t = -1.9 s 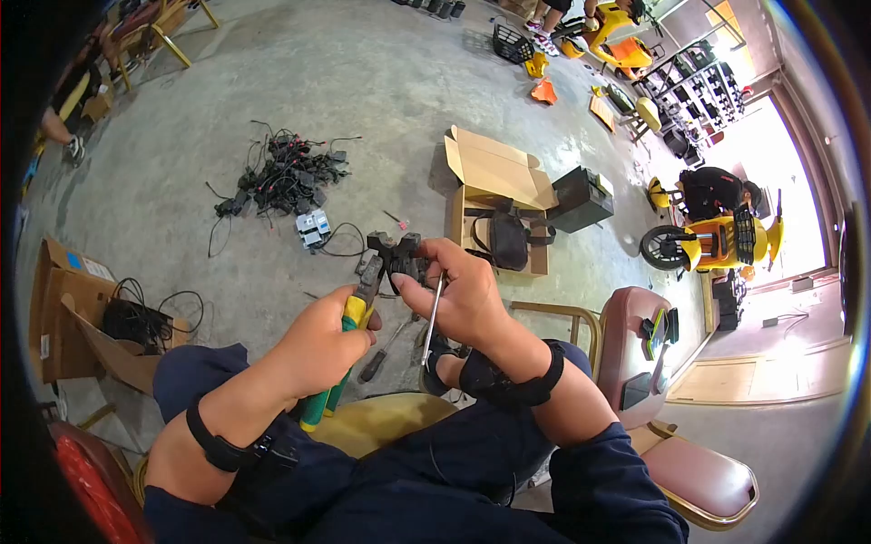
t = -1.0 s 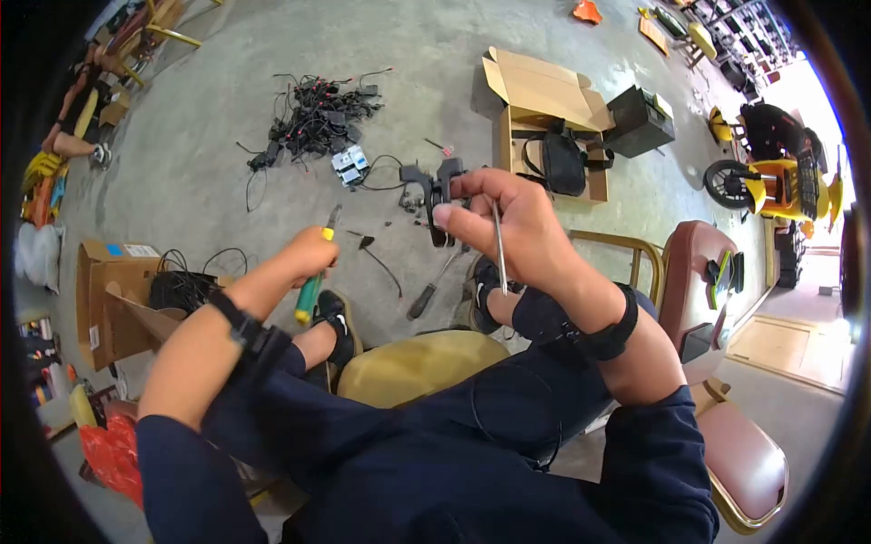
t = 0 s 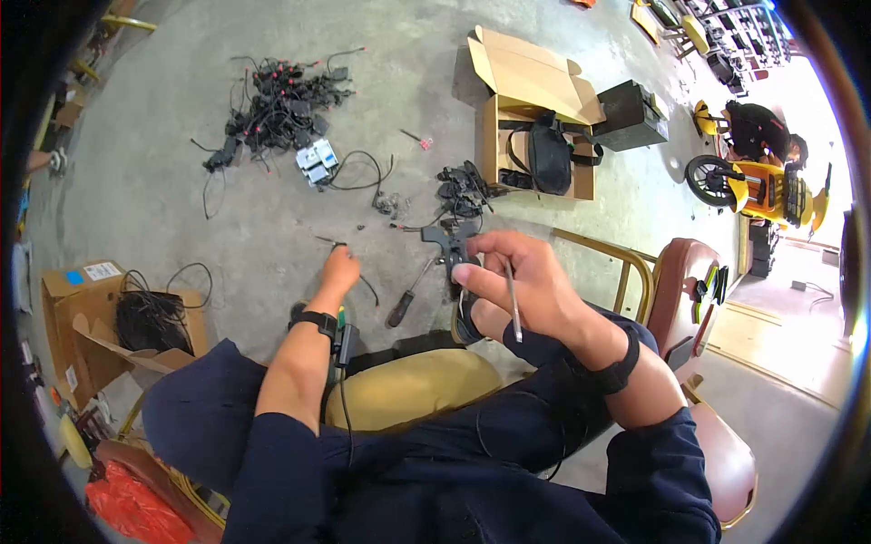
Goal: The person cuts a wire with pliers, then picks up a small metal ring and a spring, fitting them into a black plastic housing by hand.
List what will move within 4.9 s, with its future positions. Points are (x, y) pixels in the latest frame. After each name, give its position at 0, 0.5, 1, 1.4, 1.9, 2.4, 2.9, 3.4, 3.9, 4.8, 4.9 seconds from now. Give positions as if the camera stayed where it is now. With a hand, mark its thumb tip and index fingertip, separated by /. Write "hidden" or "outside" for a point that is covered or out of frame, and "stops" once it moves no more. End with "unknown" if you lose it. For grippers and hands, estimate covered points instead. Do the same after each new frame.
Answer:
black plastic housing: (453, 249) (477, 300) (470, 286) (452, 294) (449, 295) (452, 296) (457, 295) (456, 313) (462, 316) (463, 324) (464, 329)
long metal hex key: (514, 301) (529, 360) (520, 367) (520, 364) (515, 371) (515, 371) (518, 368) (574, 315) (579, 313) (578, 320) (571, 336)
left hand: (353, 254)/(345, 250) (443, 313)/(459, 295) (450, 292)/(437, 302) (406, 303)/(426, 305) (414, 297)/(428, 312) (424, 297)/(421, 322) (422, 306)/(422, 308) (426, 303)/(428, 312) (428, 300)/(430, 306) (428, 313)/(437, 303) (430, 308)/(435, 306)
right hand: (463, 274)/(474, 261) (491, 337)/(499, 289) (478, 331)/(495, 280) (462, 331)/(472, 281) (458, 338)/(469, 285) (461, 337)/(476, 283) (462, 335)/(476, 281) (489, 323)/(452, 302) (489, 320)/(454, 313) (484, 329)/(461, 332) (482, 344)/(462, 338)

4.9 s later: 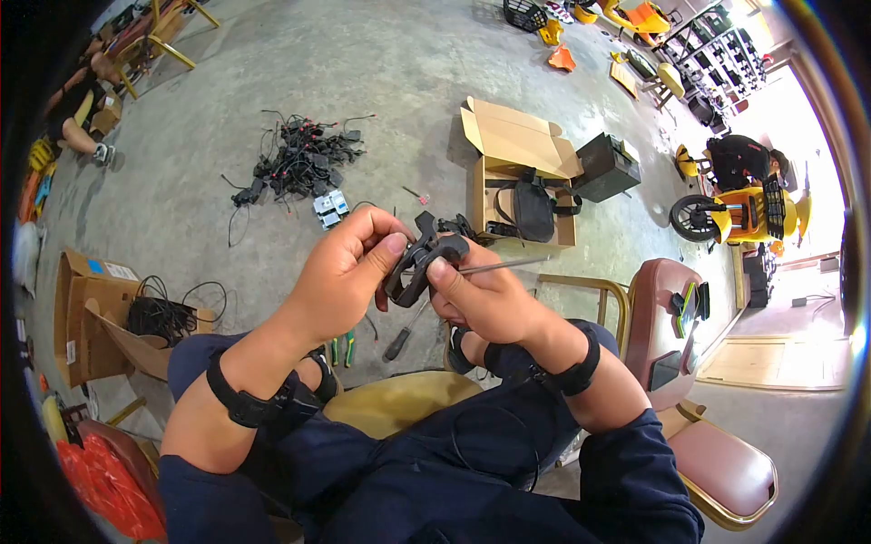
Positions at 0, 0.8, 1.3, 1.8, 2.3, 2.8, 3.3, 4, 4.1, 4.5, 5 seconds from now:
black plastic housing: (423, 257) (422, 268) (425, 268) (431, 247) (423, 235) (421, 229) (393, 227) (375, 244) (378, 254) (361, 285) (368, 289)
long metal hex key: (501, 265) (497, 291) (501, 284) (511, 259) (500, 251) (493, 250) (502, 244) (491, 241) (476, 252) (420, 287) (401, 288)
left hand: (401, 236)/(406, 243) (402, 244)/(409, 258) (390, 233)/(404, 241) (419, 267)/(418, 241) (412, 254)/(407, 235) (414, 255)/(399, 235) (377, 212)/(380, 224) (367, 233)/(355, 247) (372, 240)/(362, 255) (352, 282)/(353, 293) (360, 286)/(366, 293)
right hand: (433, 262)/(424, 272) (425, 286)/(434, 275) (429, 281)/(431, 278) (440, 254)/(424, 260) (434, 244)/(423, 252) (440, 242)/(440, 263) (434, 242)/(431, 253) (443, 253)/(447, 264) (437, 264)/(444, 275) (416, 300)/(423, 304) (390, 298)/(397, 304)

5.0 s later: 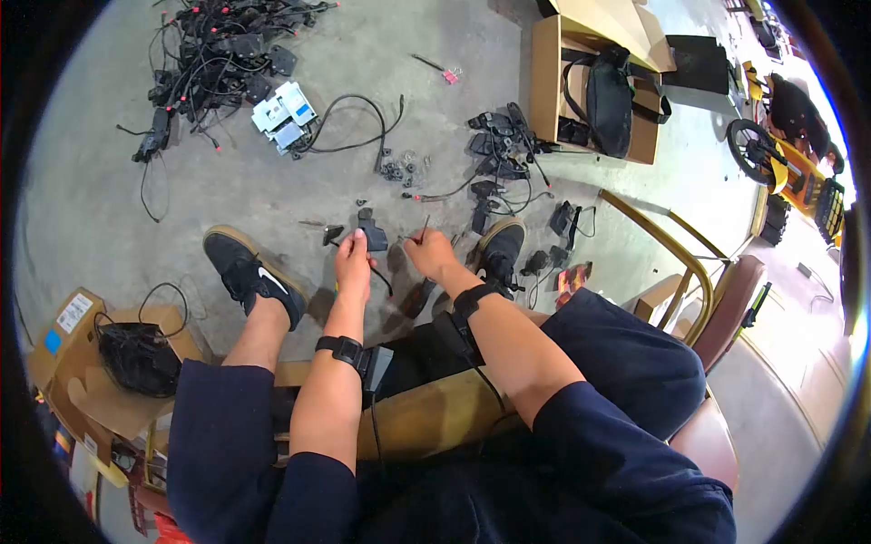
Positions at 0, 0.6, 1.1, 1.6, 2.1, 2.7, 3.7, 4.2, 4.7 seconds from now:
black plastic housing: (370, 231) (375, 234) (349, 232) (457, 349) outside outside outside outside outside
left hand: (358, 230)/(368, 236) (362, 231)/(371, 232) (334, 227)/(343, 229) (425, 387)/(411, 329) outside unknown
right hand: (406, 242)/(416, 243) (415, 239)/(426, 241) (429, 252)/(436, 238) (519, 366)/(497, 307) outside outside outside outside outside

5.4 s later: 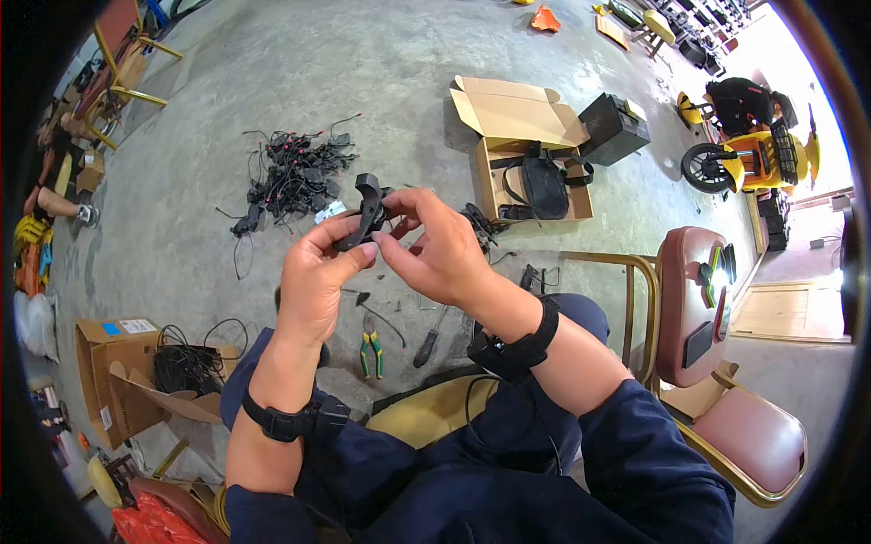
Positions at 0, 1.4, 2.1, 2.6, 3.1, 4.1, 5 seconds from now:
black plastic housing: (366, 215) (371, 213) (346, 206) (317, 238) (348, 238) (405, 320) (397, 320)
small coiled metal spring with ring: hidden (397, 205) (401, 199) (380, 228) (400, 201) (445, 219) (388, 258)
left hand: (370, 248)/(368, 221) (379, 244)/(366, 213) (344, 235)/(338, 195) (336, 241)/(344, 203) (372, 246)/(364, 238) (412, 333)/(405, 316) (371, 269)/(370, 252)
right hand: (383, 237)/(396, 204) (401, 220)/(404, 197) (401, 210)/(396, 189) (381, 238)/(374, 218) (399, 213)/(398, 196) (450, 230)/(448, 211) (393, 271)/(385, 247)

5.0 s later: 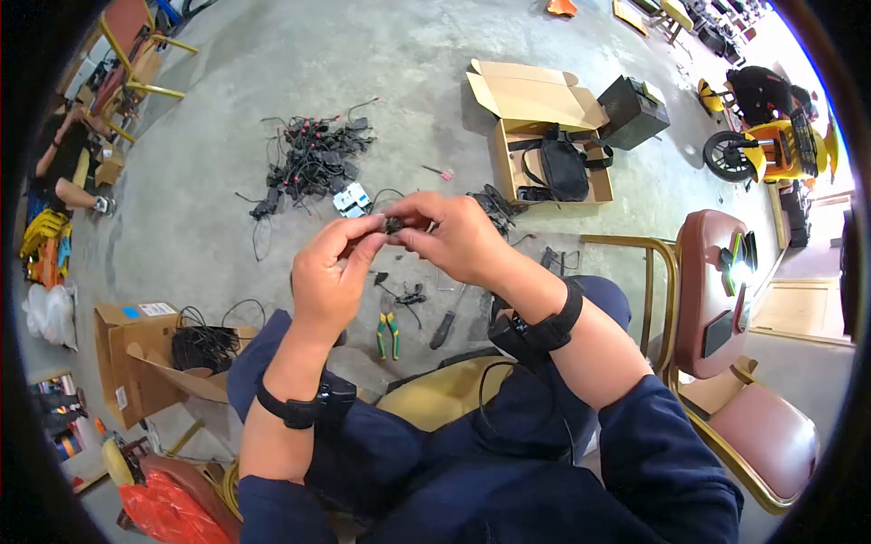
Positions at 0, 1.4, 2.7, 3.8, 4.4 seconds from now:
small coiled metal spring with ring: (393, 226) (377, 205) (375, 209) stops
left hand: (376, 237)/(375, 221) (371, 218)/(367, 201) (364, 211)/(362, 198) (367, 223)/(365, 205) (357, 213)/(362, 200)
right hand: (399, 239)/(391, 216) (393, 212)/(384, 201) (388, 208)/(380, 207) (390, 195)/(368, 206) (383, 210)/(372, 201)

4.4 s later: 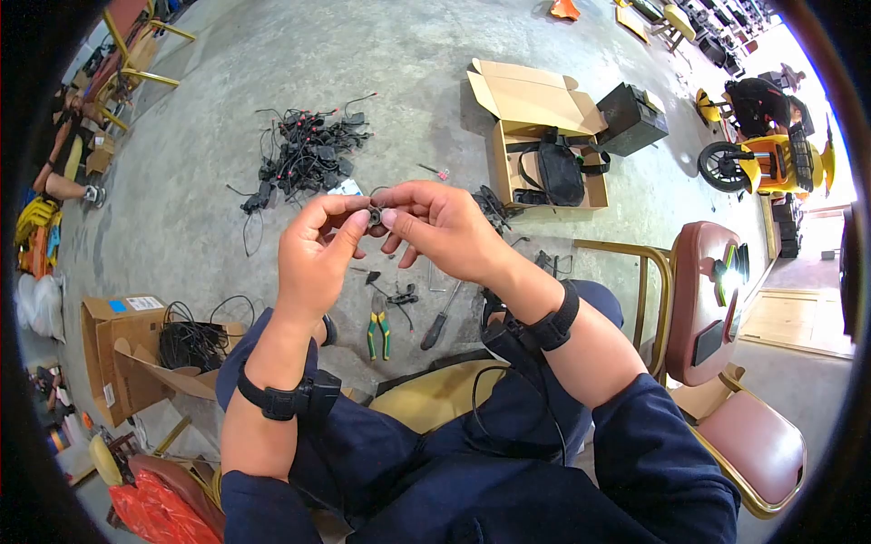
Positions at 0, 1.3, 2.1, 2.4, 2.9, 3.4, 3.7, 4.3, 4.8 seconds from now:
left hand: (361, 216)/(366, 202) (364, 216)/(361, 204) (372, 224)/(365, 202) (368, 220)/(367, 200) (358, 219)/(359, 201) (358, 218)/(366, 198) (357, 208)/(360, 185) (357, 211)/(367, 189) (351, 214)/(356, 191)
right hand: (389, 215)/(376, 203) (389, 210)/(377, 206) (386, 215)/(376, 207) (387, 214)/(377, 202) (384, 216)/(372, 203) (387, 223)/(386, 203) (391, 216)/(394, 198) (391, 221)/(386, 204) (390, 220)/(381, 196)

